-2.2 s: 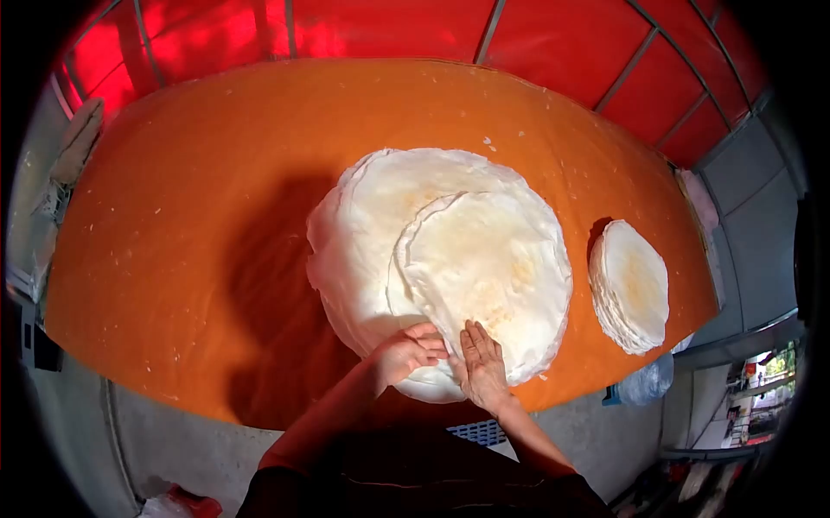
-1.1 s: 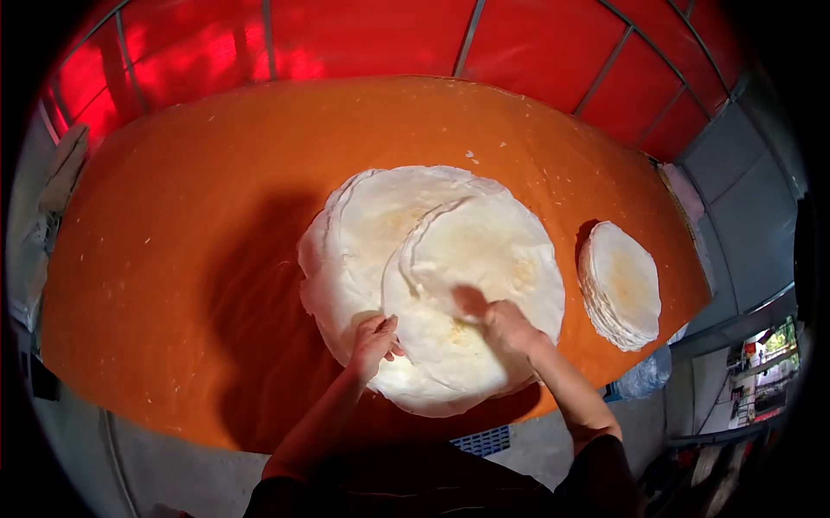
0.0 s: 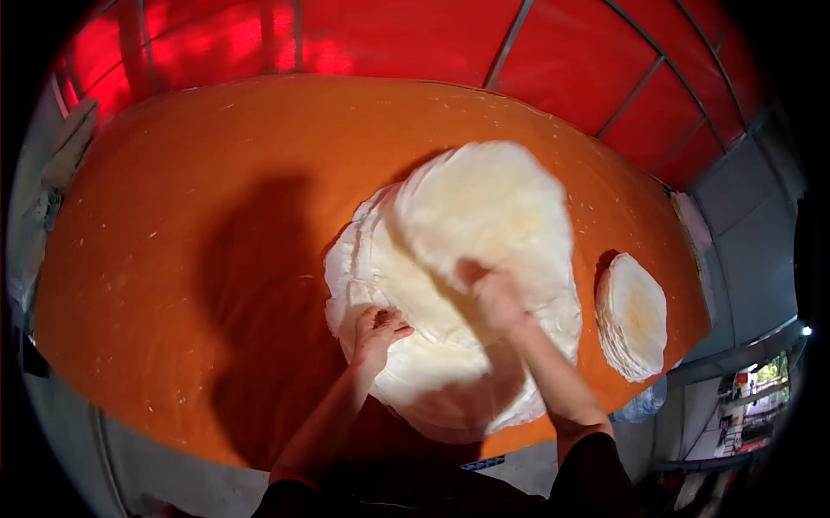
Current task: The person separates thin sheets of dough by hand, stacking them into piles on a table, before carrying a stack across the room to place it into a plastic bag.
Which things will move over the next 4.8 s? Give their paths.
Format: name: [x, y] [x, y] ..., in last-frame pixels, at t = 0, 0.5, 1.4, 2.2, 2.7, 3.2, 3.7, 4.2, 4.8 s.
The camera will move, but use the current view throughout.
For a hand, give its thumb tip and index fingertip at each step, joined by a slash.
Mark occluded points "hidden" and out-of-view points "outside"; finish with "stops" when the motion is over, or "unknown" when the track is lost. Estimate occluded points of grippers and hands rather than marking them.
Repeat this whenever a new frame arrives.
bunch of thin round dough sheets: [485, 220] [448, 237] [442, 242] [449, 240] [481, 259] [453, 270] [492, 240] [468, 306] [537, 221]
left hand: [397, 313]/[394, 310] [413, 288]/[398, 292] [381, 280]/[410, 283] [387, 273]/[394, 269] [369, 347]/[361, 335] [388, 365]/[388, 325] [379, 356]/[368, 335] [420, 400]/[441, 384] [404, 362]/[384, 330]
right hand: [467, 286]/[467, 281] [427, 299]/[432, 279] [412, 324]/[424, 288] [417, 306]/[430, 275] [484, 326]/[469, 307] [451, 346]/[442, 320] [542, 261]/[540, 249] [457, 394]/[450, 362] [607, 284]/[606, 259]

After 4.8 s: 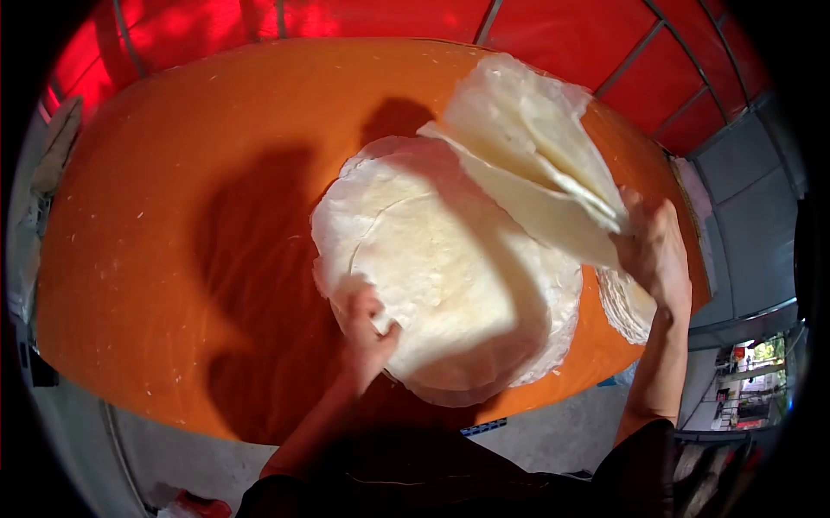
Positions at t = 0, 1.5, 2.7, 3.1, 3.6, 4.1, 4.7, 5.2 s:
bunch of thin round dough sheets: [532, 162] [498, 293] [427, 293] [418, 292] [424, 292] [441, 302] [689, 238] [719, 266]
left hand: [397, 321]/[375, 287] [372, 287]/[390, 277] [331, 330]/[320, 308] [337, 343]/[322, 323] [328, 331]/[300, 328] [390, 339]/[362, 322] [708, 206]/[697, 183] [766, 222]/[760, 215]
right hand: [611, 231]/[609, 204] [625, 374]/[613, 336] [515, 316]/[513, 309] [552, 267]/[550, 246] [509, 235]/[501, 217] [497, 269]/[501, 251] [720, 246]/[715, 236] [701, 269]/[693, 257]

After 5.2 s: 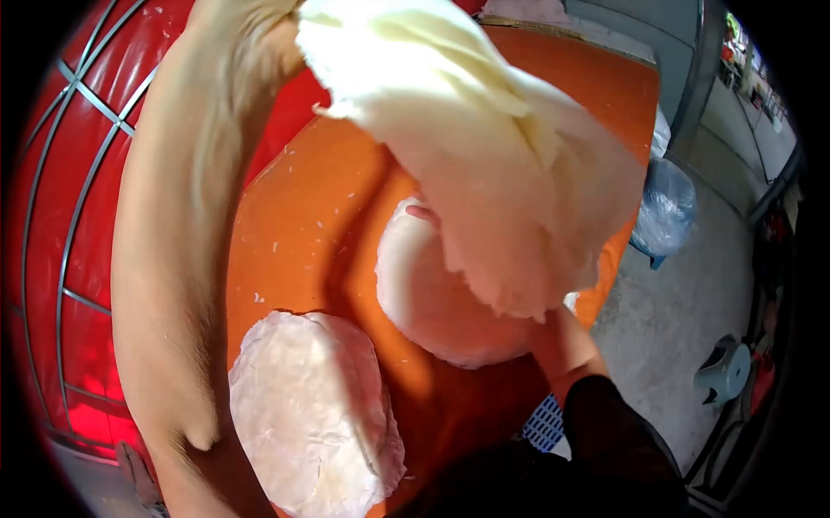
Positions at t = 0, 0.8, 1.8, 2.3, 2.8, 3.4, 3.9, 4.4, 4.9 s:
bunch of thin round dough sheets: [480, 155] [481, 259] [454, 269] stops
bunch of thin round dough sheets: hidden hidden [270, 431] [265, 443] [192, 410] [236, 460] [206, 467] [236, 441] [245, 432]
left hand: outside [408, 300]/[397, 290] [273, 461]/[266, 463] [278, 506]/[274, 507] [277, 500]/[263, 496] [264, 497]/[257, 490] [262, 498]/[266, 491] [263, 490]/[266, 481] [267, 481]/[266, 474]
right hand: [473, 198]/[452, 193] [542, 209]/[543, 192] [558, 148]/[554, 135] [318, 461]/[297, 447] [182, 411]/[185, 412] [273, 493]/[272, 486] [226, 482]/[208, 475] [242, 443]/[250, 442] [284, 462]/[267, 454]

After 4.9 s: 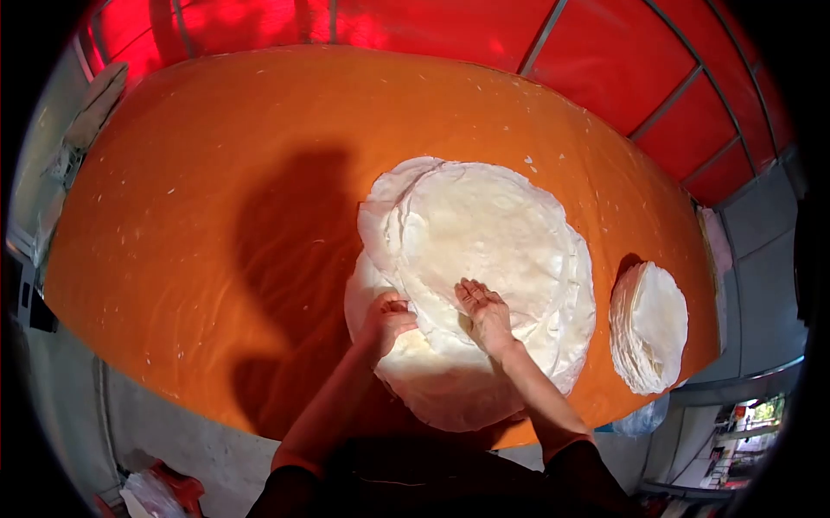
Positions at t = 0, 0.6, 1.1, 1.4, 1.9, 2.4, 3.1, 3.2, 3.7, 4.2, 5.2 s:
bunch of thin round dough sheets: [480, 246] [479, 247] [514, 141] [454, 223] [485, 141] [479, 242] [482, 297] [479, 319] [485, 318] [487, 318] [493, 310]
left hand: [413, 312]/[409, 299] [432, 314]/[428, 290] [416, 307]/[400, 299] [415, 286]/[405, 275] [386, 261]/[384, 255] [416, 281]/[420, 275] [381, 337]/[404, 344] [400, 367]/[425, 357] [457, 396]/[441, 347] [433, 385]/[425, 363] [459, 371]/[446, 336]
right hand: [466, 313]/[460, 288] [453, 318]/[458, 283] [565, 214]/[551, 193] [427, 282]/[428, 261] [565, 194]/[551, 179] [462, 306]/[466, 282] [489, 386]/[479, 373] [459, 407]/[458, 383] [466, 420]/[464, 382] [455, 401]/[452, 375] [469, 390]/[473, 376]

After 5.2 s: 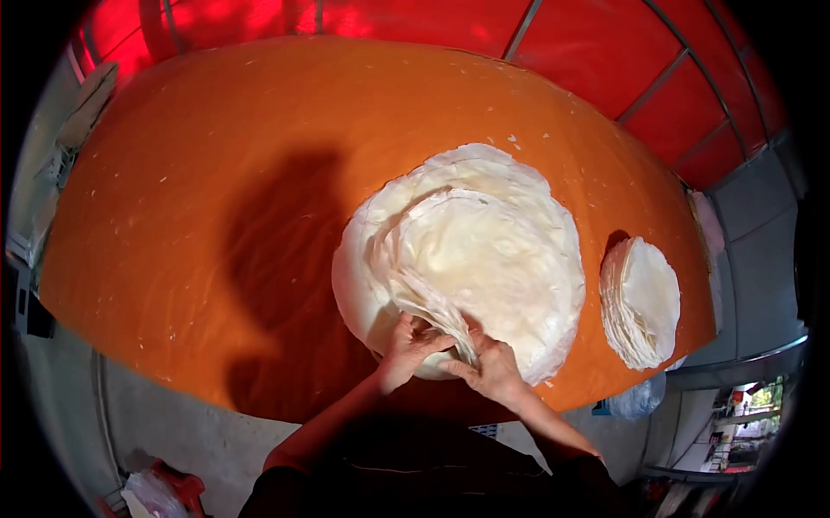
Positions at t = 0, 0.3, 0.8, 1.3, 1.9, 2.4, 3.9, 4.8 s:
bunch of thin round dough sheets: [477, 269] [553, 215] [427, 333] [467, 288] [456, 292] [446, 298] [447, 299] [461, 290]
left hand: [447, 335]/[432, 302] [419, 320]/[422, 311] [386, 284]/[426, 289] [374, 297]/[368, 293] [377, 360]/[389, 332] [390, 369]/[404, 331] [401, 356]/[408, 323] [387, 341]/[392, 325]
right hand: [457, 352]/[461, 339] [625, 259]/[628, 251] [531, 408]/[513, 394] [545, 300]/[541, 281] [528, 314]/[541, 285] [408, 391]/[426, 315] [448, 363]/[438, 328] [490, 398]/[502, 393]

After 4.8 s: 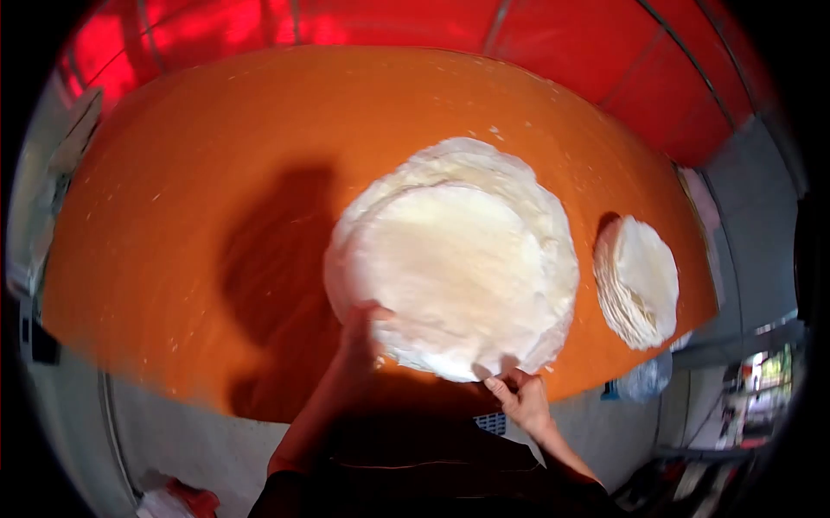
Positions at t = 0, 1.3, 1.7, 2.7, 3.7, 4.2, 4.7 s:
bunch of thin round dough sheets: [447, 278] [378, 305] [386, 300] [377, 291] [355, 289] [358, 301] [362, 308]
left hand: [378, 334]/[381, 318] [279, 308]/[269, 293] [276, 329]/[269, 314] [282, 330]/[277, 321] [260, 329]/[273, 319] [271, 334]/[277, 325] [273, 368]/[265, 347]
right hand: [486, 385]/[499, 380] [507, 284]/[508, 275] [459, 268]/[476, 267] [447, 267]/[466, 237] [424, 263]/[418, 224] [424, 268]/[424, 228] [430, 278]/[419, 261]

